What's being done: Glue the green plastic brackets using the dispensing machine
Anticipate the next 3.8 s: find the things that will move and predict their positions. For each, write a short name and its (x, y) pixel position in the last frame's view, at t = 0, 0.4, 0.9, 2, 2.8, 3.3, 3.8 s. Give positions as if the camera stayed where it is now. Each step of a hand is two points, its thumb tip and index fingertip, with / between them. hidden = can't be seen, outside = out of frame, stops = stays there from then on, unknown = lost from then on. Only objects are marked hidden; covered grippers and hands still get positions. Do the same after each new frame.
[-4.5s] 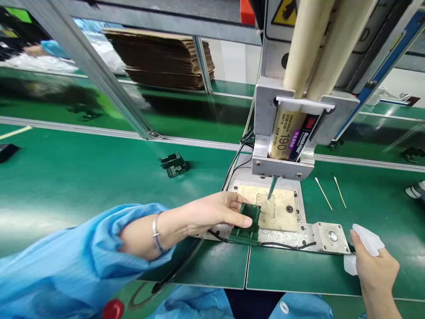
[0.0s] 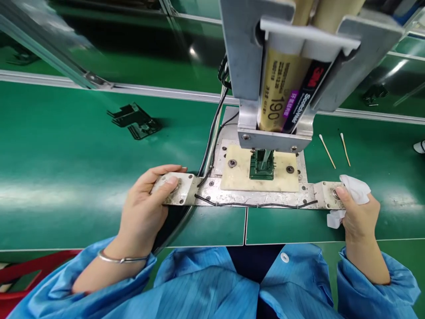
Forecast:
green plastic bracket: (262, 165) (262, 165) (262, 165) (238, 304) outside (272, 300) (274, 305)
white wiping cloth: (351, 195) (350, 195) (349, 195) hidden (339, 296) outside hidden
left hand: (181, 175)/(179, 169) (179, 174)/(181, 168) (219, 178)/(208, 142) (257, 255)/(284, 280) outside/(297, 284) outside/(253, 286) outside/(258, 280)

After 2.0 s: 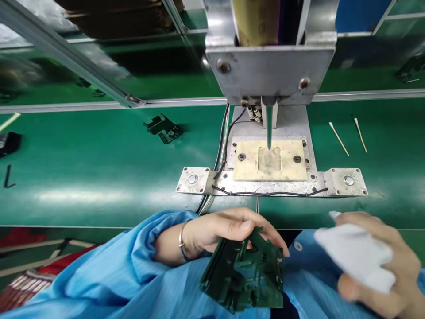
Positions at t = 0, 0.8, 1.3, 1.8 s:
green plastic bracket: (246, 270) (262, 295) (273, 267) (274, 272)
white wiping cloth: hidden (338, 270) (311, 305) hidden
left hand: (255, 226)/(286, 255) (257, 304)/(296, 257) outside/(247, 244) outside/(251, 240)

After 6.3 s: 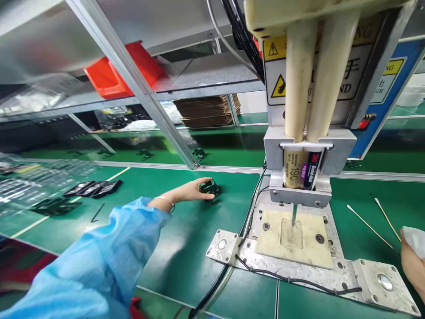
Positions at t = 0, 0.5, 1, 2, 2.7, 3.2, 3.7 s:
green plastic bracket: (210, 189) (224, 208) (249, 243) (294, 225) stops
white wiping cloth: hidden (404, 232) (412, 236) outside outside outside (419, 277)

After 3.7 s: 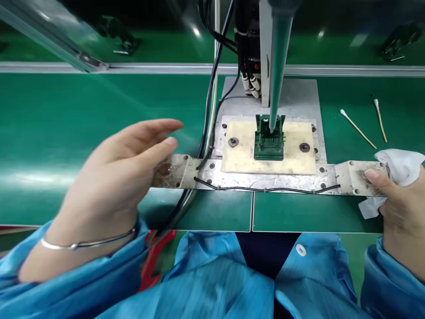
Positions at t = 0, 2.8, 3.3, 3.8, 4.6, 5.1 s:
white wiping cloth: (397, 172) (398, 157) (397, 172) (403, 169) outside (409, 171)
right hand: (363, 172)/(380, 157) (385, 156)/(374, 143) (379, 163)/(380, 158) (387, 160)/(386, 157) (409, 162)/(398, 168) (393, 163)/(389, 164)

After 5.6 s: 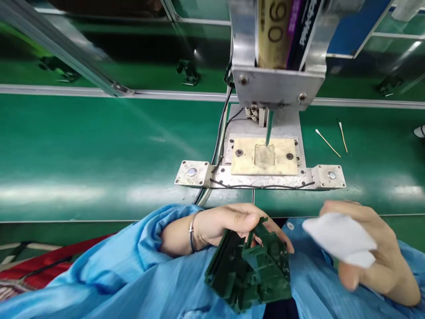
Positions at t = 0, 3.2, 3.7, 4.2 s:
green plastic bracket: hidden hidden (191, 97) (265, 159)
white wiping cloth: (342, 237) hidden (348, 193) (349, 194)

